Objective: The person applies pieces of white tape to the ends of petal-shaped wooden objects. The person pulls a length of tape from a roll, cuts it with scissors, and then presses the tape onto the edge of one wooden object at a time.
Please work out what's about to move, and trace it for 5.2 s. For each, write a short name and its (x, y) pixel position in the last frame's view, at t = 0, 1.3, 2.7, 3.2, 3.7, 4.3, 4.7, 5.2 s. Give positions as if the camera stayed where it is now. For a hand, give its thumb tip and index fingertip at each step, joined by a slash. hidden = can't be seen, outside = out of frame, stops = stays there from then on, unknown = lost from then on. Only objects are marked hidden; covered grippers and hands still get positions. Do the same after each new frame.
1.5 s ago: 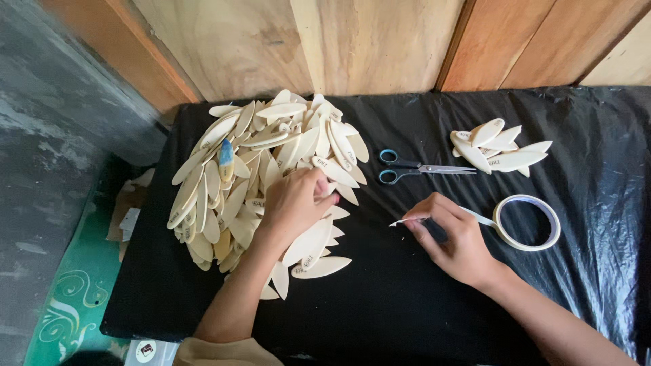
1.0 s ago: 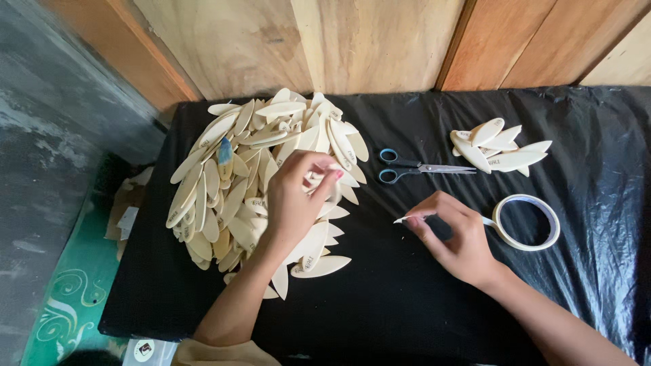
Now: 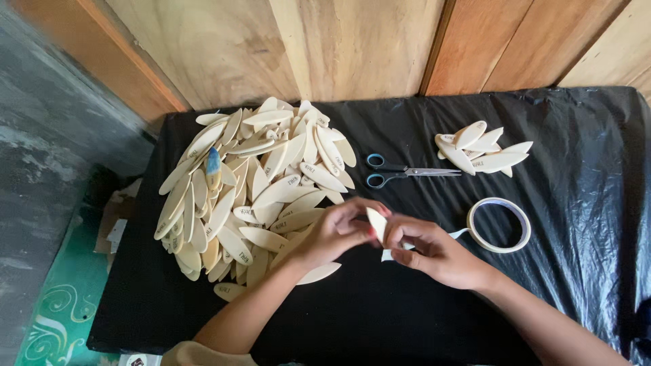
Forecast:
petal-shaped wooden piece: (378, 225) (406, 211) (407, 219) (408, 219) (408, 219) (409, 218) (408, 218) (398, 216)
left hand: (378, 232)/(384, 211) (394, 240)/(403, 218) (389, 244)/(406, 225) (389, 246)/(406, 225) (392, 244)/(407, 225) (390, 242)/(406, 226) (391, 244)/(404, 227) (389, 240)/(399, 219)
right hand: (390, 251)/(389, 257) (399, 226)/(402, 231) (394, 238)/(397, 240) (395, 238)/(398, 240) (395, 240)/(397, 240) (394, 239)/(399, 241) (394, 240)/(398, 241) (400, 238)/(404, 232)

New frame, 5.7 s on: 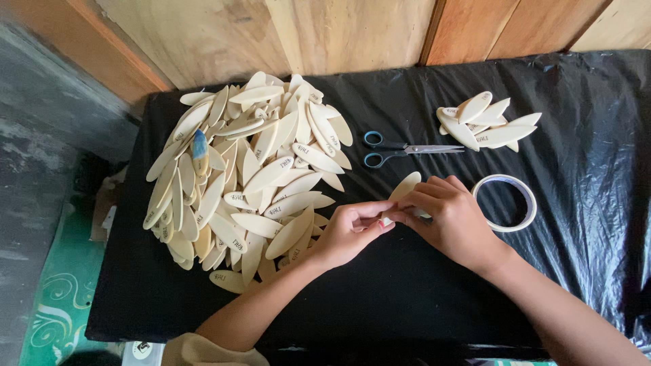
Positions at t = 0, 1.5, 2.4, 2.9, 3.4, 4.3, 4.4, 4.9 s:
left hand: (389, 225)/(399, 202) (388, 231)/(396, 206) (390, 230)/(396, 207) (391, 231)/(398, 209) stops
right hand: (399, 215)/(400, 212) (400, 223)/(397, 217) (400, 220)/(399, 211) (398, 223)/(402, 209) stops

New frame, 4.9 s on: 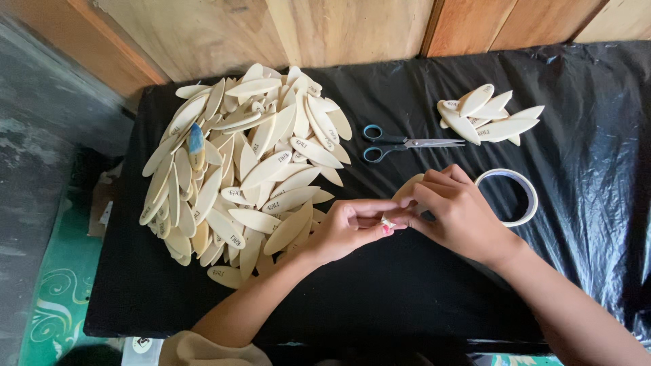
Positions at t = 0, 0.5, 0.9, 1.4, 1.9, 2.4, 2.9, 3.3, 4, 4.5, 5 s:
petal-shaped wooden piece: (403, 197) (396, 198) (397, 198) (397, 200) (395, 203) (395, 203) (395, 202) (395, 204) (385, 208) stops
left hand: (392, 231)/(401, 203) (389, 223)/(394, 200) (388, 218)/(394, 198) (386, 223)/(395, 201) (385, 224)/(394, 200) (385, 226)/(394, 202) (385, 227)/(395, 201) (386, 227)/(397, 195) (383, 214)/(384, 203) (383, 216)/(386, 206) (389, 223)/(387, 208)

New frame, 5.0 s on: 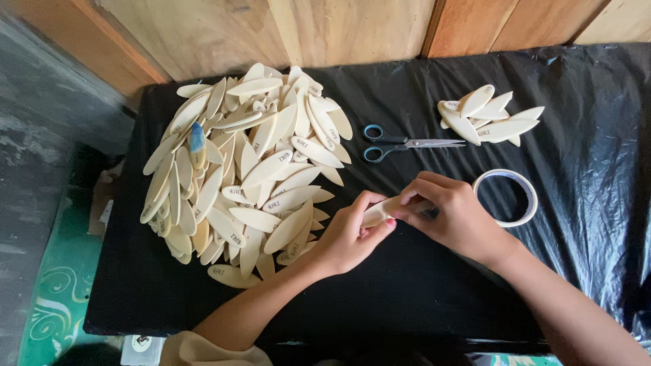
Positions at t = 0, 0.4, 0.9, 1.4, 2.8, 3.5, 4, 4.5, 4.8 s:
roll of white tape: (503, 198) (503, 198) (503, 198) (503, 198) (498, 198) (489, 200) stops
left hand: (389, 222)/(387, 208) (385, 217)/(380, 209) (382, 219)/(376, 211) (387, 221)/(376, 212) (387, 217)/(381, 194) (383, 211)/(387, 205) (389, 215)/(389, 214) (389, 216)/(390, 213) (386, 220)/(384, 211)
right hand: (400, 216)/(400, 206) (406, 212)/(410, 193) (405, 217)/(408, 195) (404, 219)/(407, 198) (399, 212)/(398, 206) (405, 211)/(403, 206) (405, 209)/(399, 196) (406, 211)/(397, 198) (402, 219)/(395, 208)

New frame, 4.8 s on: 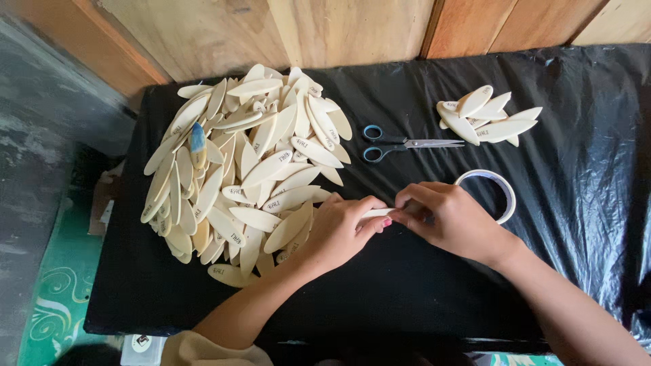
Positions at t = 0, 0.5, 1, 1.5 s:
right hand: (402, 218)/(394, 207) (405, 211)/(398, 210) (401, 216)/(391, 210) (396, 224)/(385, 219)

